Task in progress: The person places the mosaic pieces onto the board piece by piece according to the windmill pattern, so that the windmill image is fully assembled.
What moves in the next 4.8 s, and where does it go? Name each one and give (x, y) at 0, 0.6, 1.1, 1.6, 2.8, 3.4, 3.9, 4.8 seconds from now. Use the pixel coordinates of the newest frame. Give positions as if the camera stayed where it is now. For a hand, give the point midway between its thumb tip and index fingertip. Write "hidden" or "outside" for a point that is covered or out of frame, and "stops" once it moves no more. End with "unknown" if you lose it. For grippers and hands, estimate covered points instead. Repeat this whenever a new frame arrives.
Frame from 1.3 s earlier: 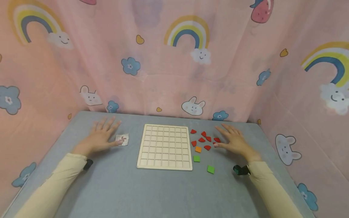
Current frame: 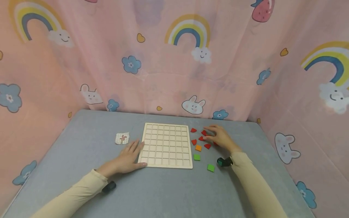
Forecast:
red quarter-circle mosaic piece: (204, 133) (204, 132) (204, 132) (204, 129) (189, 129) (179, 129) (173, 130) (167, 131)
right hand: (208, 133) (209, 131) (208, 132) (207, 129) (194, 128) (184, 130) (178, 130) (173, 131)

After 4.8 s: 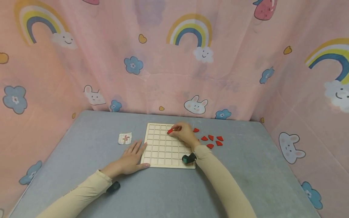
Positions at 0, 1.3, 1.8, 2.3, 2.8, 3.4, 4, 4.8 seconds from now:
right hand: (175, 131) (175, 132) (175, 132) (182, 127) (197, 125) (200, 128) stops

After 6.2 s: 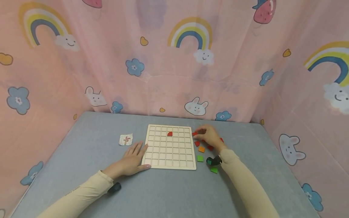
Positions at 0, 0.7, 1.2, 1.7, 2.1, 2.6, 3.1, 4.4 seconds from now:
red quarter-circle mosaic piece: (195, 134) (179, 136) (172, 137) stops
right hand: (199, 134) (184, 137) (176, 138) (174, 138) (174, 138) (174, 138) (176, 138) (181, 133)

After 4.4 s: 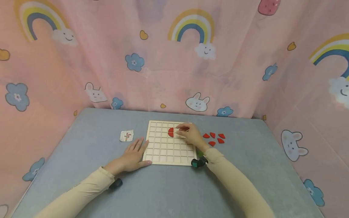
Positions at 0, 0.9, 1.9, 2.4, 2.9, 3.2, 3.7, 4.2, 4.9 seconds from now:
red quarter-circle mosaic piece: (212, 144) (212, 144) (212, 144) (212, 144) (212, 143) (212, 143) (212, 141) (207, 138) (192, 134)
right hand: (182, 130) (211, 134) (217, 142) (217, 143) (217, 143) (217, 143) (217, 142) (212, 138) (197, 135)

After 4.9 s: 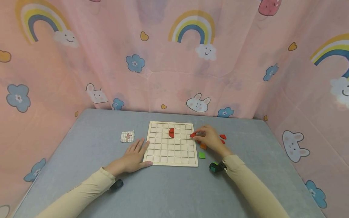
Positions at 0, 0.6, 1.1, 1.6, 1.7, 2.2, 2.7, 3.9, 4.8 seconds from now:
red quarter-circle mosaic piece: (193, 135) (181, 135) (178, 136) stops
right hand: (197, 136) (186, 135) (182, 136) (182, 135) (182, 135) (182, 135) (182, 135) (182, 135) (200, 131)

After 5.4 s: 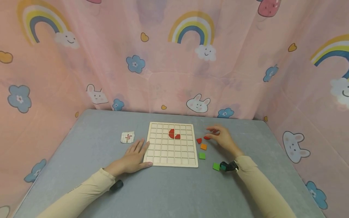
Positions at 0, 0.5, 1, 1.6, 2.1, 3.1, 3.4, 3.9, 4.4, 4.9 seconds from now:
red quarter-circle mosaic piece: (214, 136) (214, 136) (213, 136) (214, 135) (213, 134) (211, 135) (207, 134) (197, 134) (192, 133) (191, 132)
right hand: (211, 132) (217, 131) (217, 135) (217, 135) (216, 134) (215, 133) (210, 132) (201, 133) (196, 133) (194, 133)

